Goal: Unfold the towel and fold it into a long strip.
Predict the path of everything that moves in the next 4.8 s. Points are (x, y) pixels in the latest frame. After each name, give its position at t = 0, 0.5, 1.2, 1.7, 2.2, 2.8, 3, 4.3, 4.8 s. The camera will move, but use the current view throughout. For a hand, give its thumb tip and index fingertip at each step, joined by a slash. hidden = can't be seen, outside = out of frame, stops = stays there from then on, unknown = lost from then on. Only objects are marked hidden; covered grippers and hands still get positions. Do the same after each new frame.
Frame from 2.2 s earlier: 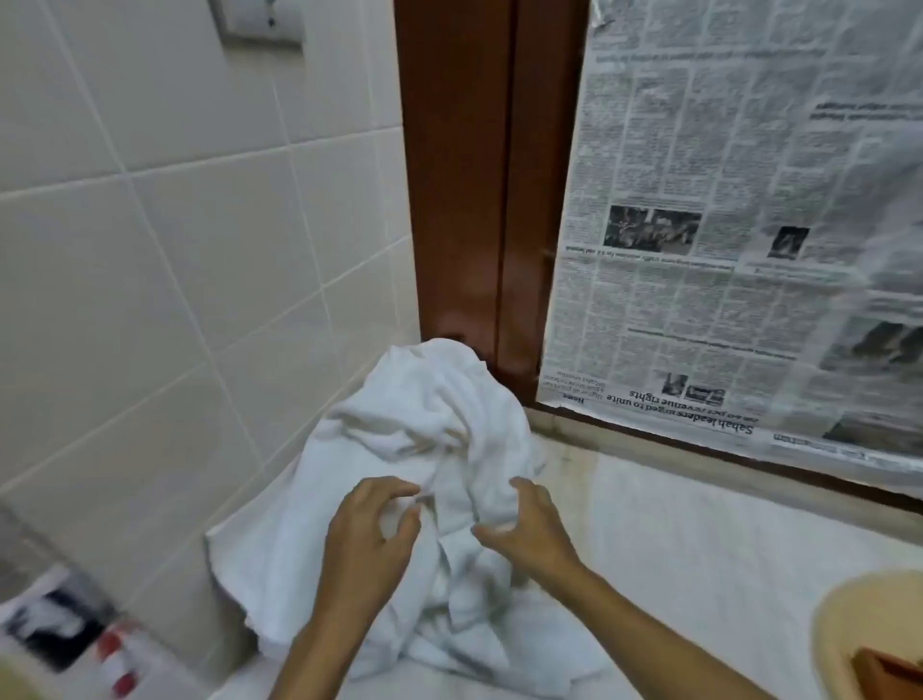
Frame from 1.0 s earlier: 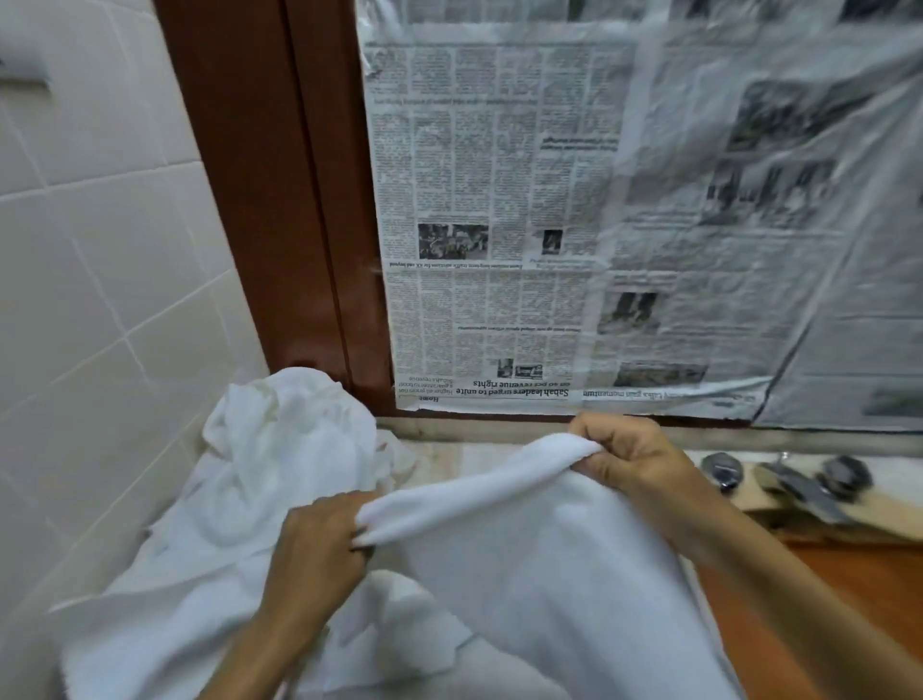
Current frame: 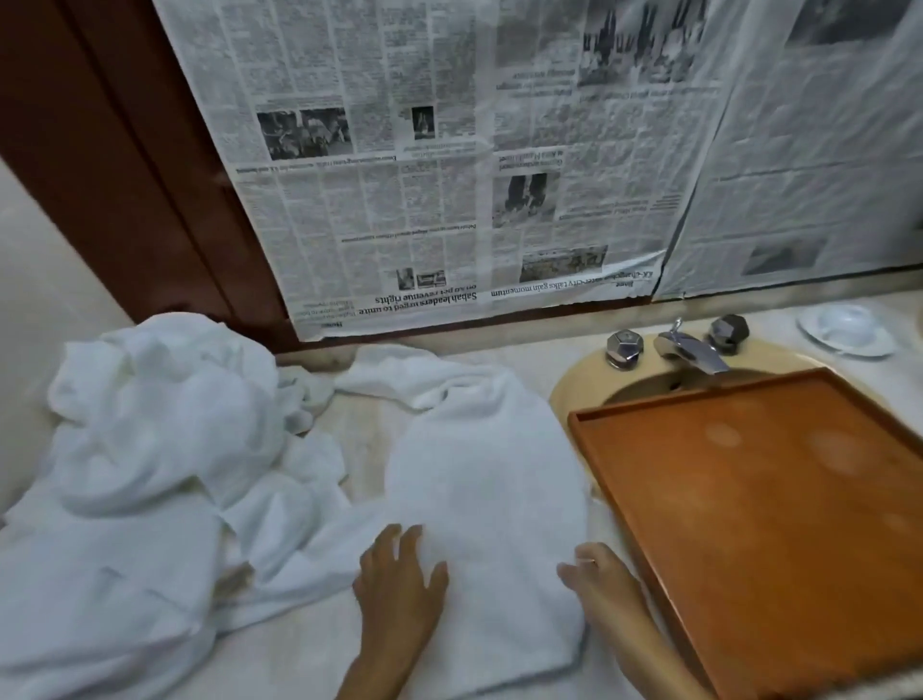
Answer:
white hand towel: (483, 505) (480, 511) (454, 460) (399, 495) (405, 516) (489, 612) (482, 604) (464, 511) (473, 532)
left hand: (442, 554)/(415, 518) (435, 615)/(403, 611) (403, 451)/(436, 440) (347, 472)/(398, 458) (281, 492)/(307, 475) outside (373, 640)/(354, 617) (414, 474)/(439, 501) (387, 527)/(418, 511)
right hand: (548, 570)/(566, 563) (565, 603)/(573, 597) (535, 514)/(531, 527) (458, 517)/(438, 542) (511, 472)/(500, 464) (599, 598)/(613, 593) (575, 553)/(594, 540) (483, 444)/(485, 452) (534, 487)/(515, 478)

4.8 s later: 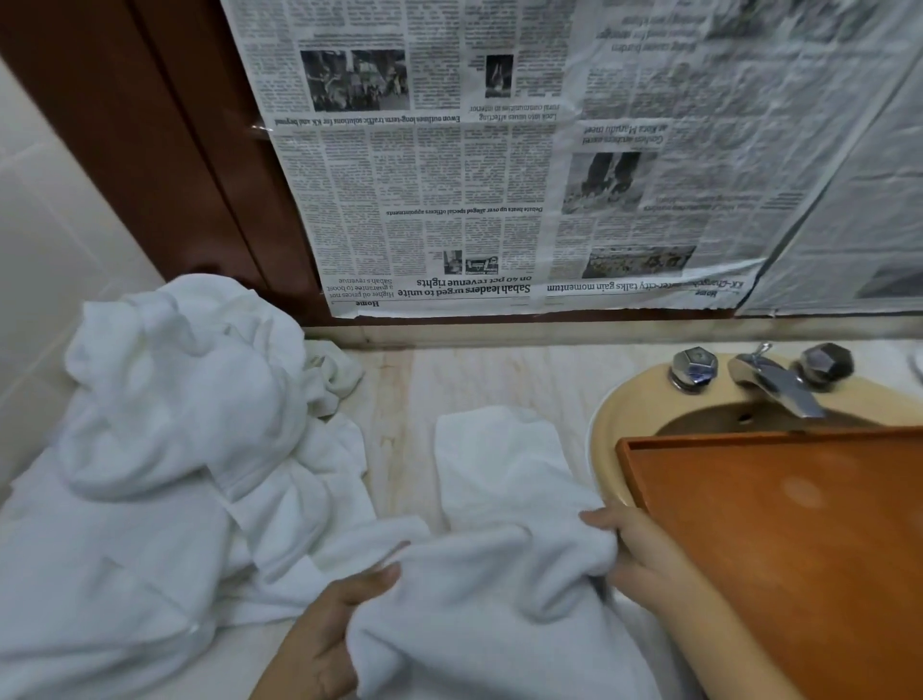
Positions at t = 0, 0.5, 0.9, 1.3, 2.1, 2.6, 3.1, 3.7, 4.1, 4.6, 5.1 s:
white hand towel: (498, 570) (508, 665) (460, 651) outside (502, 491) (475, 479) (485, 546) (486, 554) (485, 591) (474, 623) (474, 545)
left hand: (402, 552)/(438, 538) (384, 666)/(402, 670) (325, 683)/(350, 595) outside (415, 443)/(429, 421) (417, 488)/(407, 449) (444, 675)/(453, 618) (300, 654)/(306, 629) outside (442, 578)/(435, 523) (437, 522)/(425, 484)
right hand: (573, 525)/(551, 509) (593, 625)/(598, 611) (652, 495)/(644, 484) (604, 672)/(628, 659) (613, 422)/(605, 403) (534, 475)/(559, 447) (540, 596)/(548, 554) (483, 600)/(494, 559) (483, 616)/(495, 566) (464, 698)/(478, 627) (515, 482)/(529, 450)

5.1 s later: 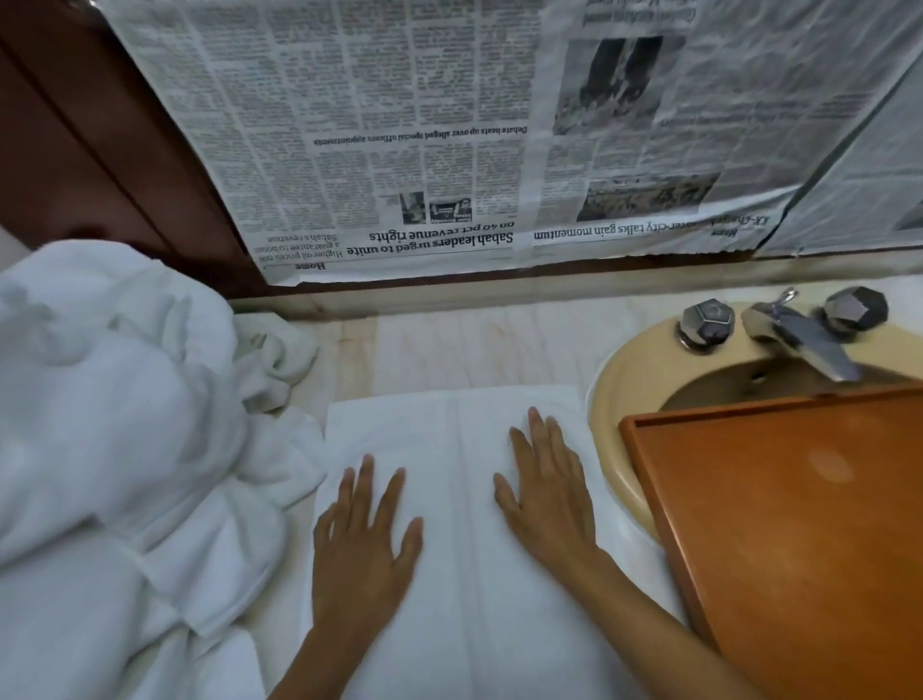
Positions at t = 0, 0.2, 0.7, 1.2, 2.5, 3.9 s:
white hand towel: (459, 548) (464, 526) (463, 510) (467, 535) (466, 602) (458, 566)
left hand: (414, 526)/(399, 479) (415, 522)/(399, 475) (408, 450)/(385, 410) (413, 550)/(387, 513) (405, 655)/(379, 580) (397, 662)/(378, 591)
right hand: (503, 474)/(517, 431) (513, 454)/(528, 409) (506, 431)/(529, 388) (518, 512)/(558, 470) (555, 628)/(568, 555) (533, 627)/(557, 556)

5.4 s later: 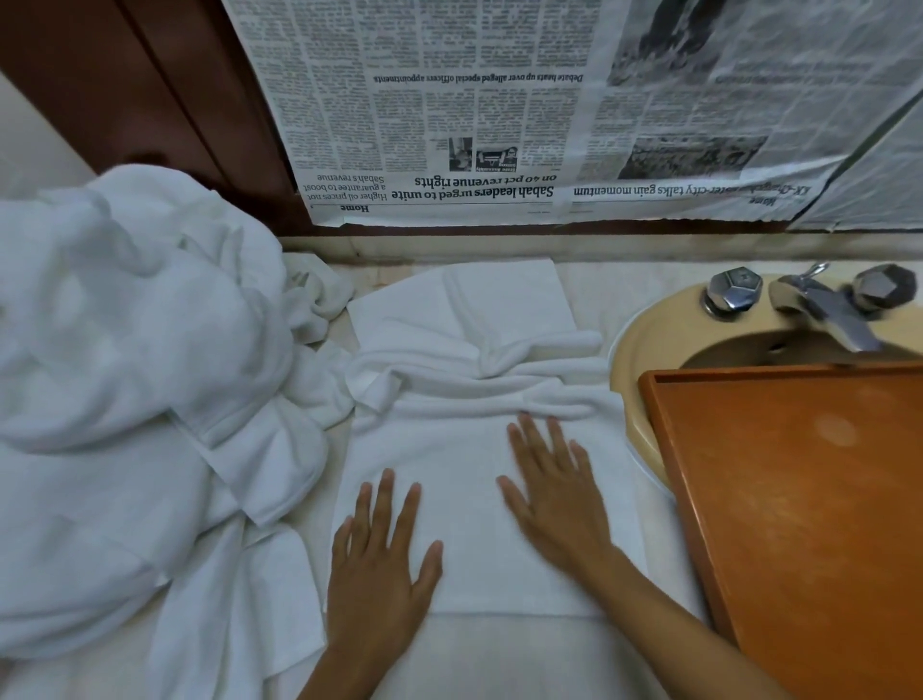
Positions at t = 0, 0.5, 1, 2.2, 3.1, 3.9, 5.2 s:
white hand towel: (476, 440) (480, 443) (482, 445) (478, 524) (489, 533) (497, 641) outside
left hand: (433, 546)/(410, 488) (425, 549)/(404, 493) (514, 551)/(510, 500) (350, 635)/(304, 626) (343, 654)/(313, 674) outside outside
right hand: (506, 479)/(516, 428) (542, 557)/(553, 500) (565, 552)/(579, 495) (604, 668)/(626, 639) (619, 678)/(635, 686) outside outside

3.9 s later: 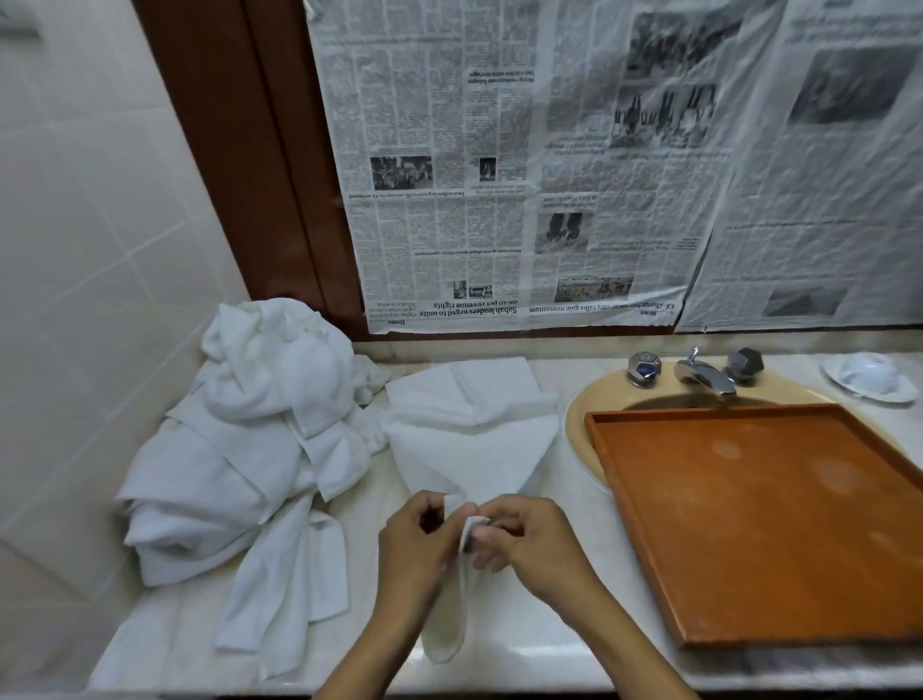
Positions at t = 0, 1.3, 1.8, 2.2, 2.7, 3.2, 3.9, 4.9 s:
white hand towel: (469, 455) (471, 474) (474, 475) (478, 488) (480, 527) (488, 540) (476, 556) (447, 620)
left hand: (469, 505)/(465, 516) (479, 560)/(490, 542) (491, 575)/(486, 580) (479, 581)/(479, 574) (430, 525)/(427, 532) (445, 580)/(438, 571) (338, 489)/(352, 487) (181, 484)/(199, 482)
right hand: (477, 535)/(468, 530) (478, 553)/(483, 551) (478, 580)/(490, 581) (477, 589)/(491, 601) (505, 562)/(529, 589) (523, 592)/(540, 617) (548, 588)/(580, 611) (582, 575)/(628, 610)

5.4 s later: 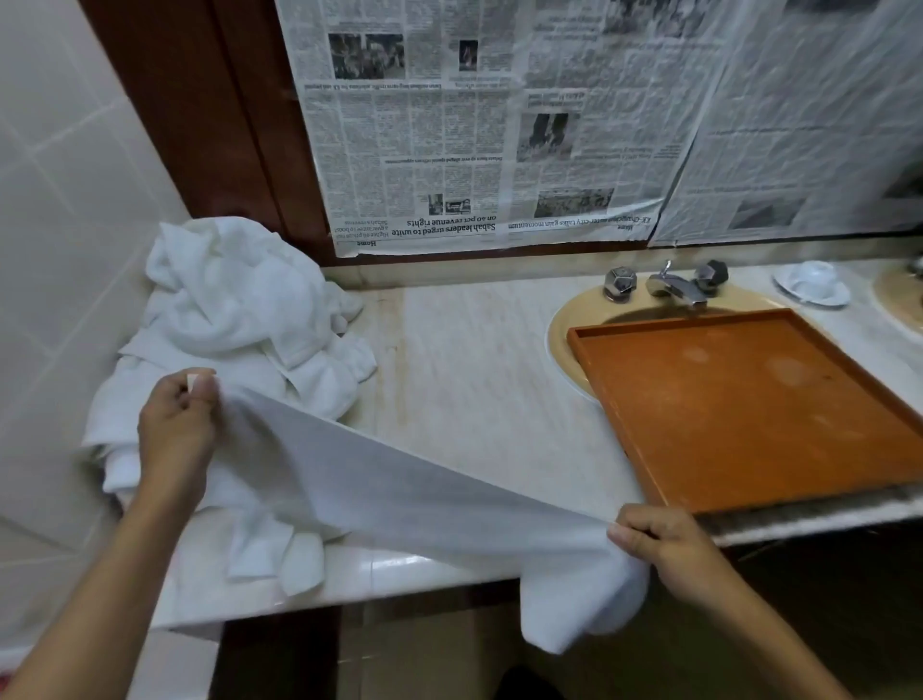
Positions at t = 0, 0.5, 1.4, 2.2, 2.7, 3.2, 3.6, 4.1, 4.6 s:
white hand towel: (440, 512) (490, 390) (467, 386) (465, 375) (480, 394) (485, 390) (481, 380) (484, 389) (486, 394)
left hand: (199, 371)/(207, 369) (364, 241)/(366, 246) (446, 280)/(442, 287) (452, 292)/(449, 283) (490, 386)/(489, 369) (476, 353)/(478, 337) (474, 342)/(473, 331) (512, 380)/(517, 372) (521, 382)/(520, 373)
right hand: (602, 530)/(639, 557) (588, 439)/(621, 466) (534, 412)/(543, 413) (524, 370)/(526, 394) (517, 374)/(527, 396) (541, 399)/(556, 410) (533, 379)/(539, 404) (540, 397)/(549, 409) (540, 401)/(555, 406)

